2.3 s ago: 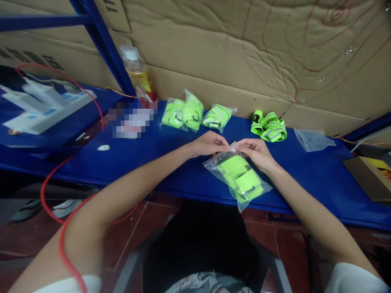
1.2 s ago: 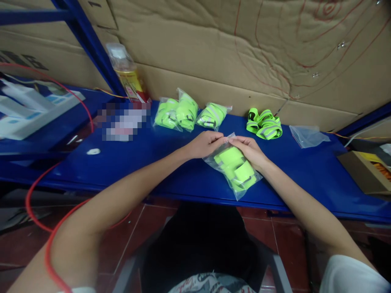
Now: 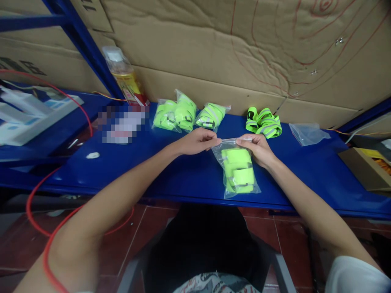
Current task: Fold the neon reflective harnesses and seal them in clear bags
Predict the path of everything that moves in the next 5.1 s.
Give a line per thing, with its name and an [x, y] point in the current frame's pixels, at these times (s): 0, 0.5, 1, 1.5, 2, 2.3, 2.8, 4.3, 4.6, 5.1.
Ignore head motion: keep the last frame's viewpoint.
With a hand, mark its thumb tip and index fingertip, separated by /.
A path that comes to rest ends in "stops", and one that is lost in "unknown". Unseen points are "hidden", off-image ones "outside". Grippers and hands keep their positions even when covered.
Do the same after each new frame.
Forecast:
clear bag with folded neon harness: [237, 168] [236, 171] [230, 171] [230, 169] [228, 171] [227, 170] [228, 174] [224, 161] [223, 161] [226, 171]
left hand: [224, 143]/[211, 150] [225, 144]/[220, 146] [228, 141]/[226, 142] [228, 140]/[225, 140] [229, 144]/[227, 143] [228, 143]/[225, 143] [228, 144]/[230, 144] [223, 132]/[223, 135] [224, 135]/[222, 137] [230, 143]/[225, 148]
right hand: [234, 142]/[235, 143] [233, 145]/[235, 147] [232, 146]/[234, 147] [233, 144]/[234, 144] [230, 144]/[231, 145] [230, 143]/[230, 144] [229, 147]/[230, 146] [237, 140]/[237, 141] [239, 143]/[240, 144] [229, 149]/[228, 149]

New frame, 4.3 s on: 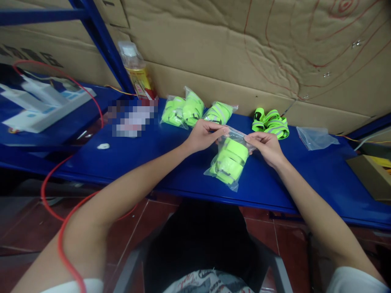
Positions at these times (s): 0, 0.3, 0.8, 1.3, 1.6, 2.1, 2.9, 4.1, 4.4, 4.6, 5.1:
clear bag with folded neon harness: [230, 160] [229, 160] [232, 170] [233, 162] [256, 109] [239, 123] stops
empty clear plastic bag: [316, 138] [316, 138] [316, 138] [316, 138] [316, 138] [316, 138] [308, 138] [322, 112] [305, 133] [311, 145] [311, 145]
neon reflective harness: [271, 124] [271, 124] [271, 124] [271, 124] [271, 124] [271, 124] [271, 124] [271, 124] [271, 124] [267, 123] [255, 130]
left hand: [230, 130]/[231, 133] [231, 134]/[229, 136] [237, 142]/[231, 147] [232, 129]/[229, 136] [214, 110]/[214, 113] [223, 132]/[224, 128] [224, 134]/[226, 130] [221, 136]/[224, 132] [219, 132]/[223, 131] [218, 132]/[222, 130] [221, 128]/[224, 120]
right hand: [244, 139]/[244, 141] [246, 143]/[246, 143] [236, 148]/[234, 148] [244, 140]/[239, 138] [269, 119]/[266, 114] [240, 142]/[240, 132] [295, 144]/[303, 145] [333, 130]/[328, 120] [289, 131]/[294, 122] [263, 129]/[274, 115] unknown

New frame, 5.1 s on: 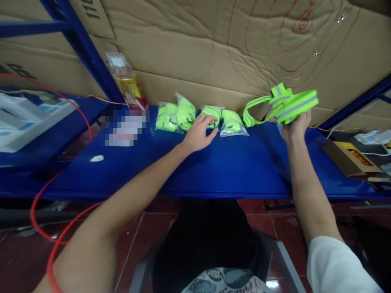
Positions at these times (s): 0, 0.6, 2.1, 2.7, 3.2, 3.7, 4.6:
neon reflective harness: [246, 128] [230, 140] [225, 137] [222, 132] [230, 133] [219, 139] [208, 146]
left hand: [215, 129]/[216, 122] [224, 129]/[217, 119] [220, 128]/[218, 115] [196, 102]/[197, 108] [183, 78]/[175, 101] unknown

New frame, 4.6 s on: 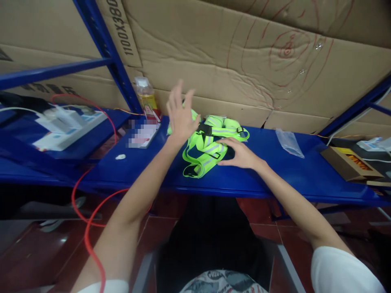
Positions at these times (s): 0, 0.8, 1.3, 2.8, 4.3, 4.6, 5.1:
neon reflective harness: [209, 145] [222, 142] [214, 142] [215, 156] [233, 165] [235, 165] [228, 170]
left hand: [204, 120]/[196, 97] [210, 116]/[203, 120] [200, 120]/[198, 119] [203, 127]/[202, 121] [221, 142]/[221, 138] [229, 161]/[221, 154] [228, 167]/[215, 166]
right hand: [219, 159]/[218, 143] [241, 162]/[244, 153] [249, 173]/[255, 173] [252, 192]/[246, 186] [255, 129]/[260, 129] [258, 139]/[265, 131] [229, 158]/[232, 149]

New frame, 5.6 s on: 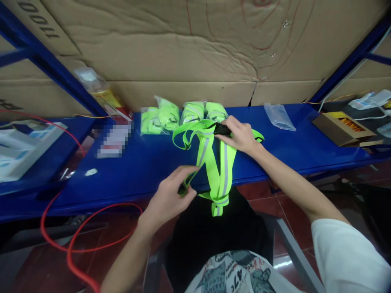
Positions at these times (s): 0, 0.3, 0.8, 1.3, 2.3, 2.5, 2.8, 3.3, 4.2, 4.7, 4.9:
neon reflective harness: [217, 155] [212, 143] [210, 135] [219, 111] [225, 130] [216, 137] [210, 140] [212, 144] [200, 140] [211, 150] [210, 146]
left hand: [191, 187]/[201, 170] [187, 167]/[178, 147] [190, 180]/[186, 153] [176, 152]/[167, 157] [195, 173]/[191, 157] [219, 154]/[200, 111] [208, 113]/[197, 85] [185, 124]/[185, 120] [157, 88]/[165, 101] [178, 117]/[168, 121] [176, 116]/[165, 114]
right hand: [215, 136]/[219, 127] [209, 109]/[211, 99] [217, 107]/[223, 98] unknown

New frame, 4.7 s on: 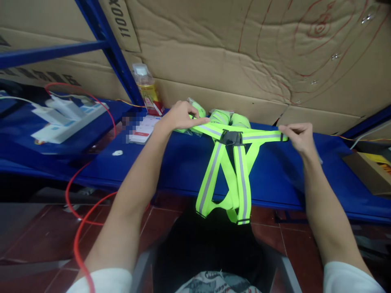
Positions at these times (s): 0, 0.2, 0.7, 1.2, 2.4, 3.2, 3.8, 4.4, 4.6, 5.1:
neon reflective harness: [229, 161] [228, 156] [229, 155] [232, 152] [225, 149] [225, 153] [227, 167] [230, 170] [228, 170] [226, 170]
left hand: [206, 122]/[196, 124] [205, 121]/[195, 116] [208, 117]/[196, 106] [206, 105]/[196, 95] [194, 84]/[189, 91] [184, 72]/[188, 91] [229, 114]/[217, 116] [234, 160]/[236, 146] [229, 161]/[234, 148] [234, 155]/[240, 130]
right hand: [277, 126]/[287, 137] [268, 134]/[280, 136] [275, 130]/[281, 136] [274, 122]/[291, 119] [267, 124]/[274, 126] [289, 124]/[294, 128] [272, 119]/[260, 123] [245, 141]/[251, 121] [235, 154]/[238, 135] [235, 155]/[234, 137]

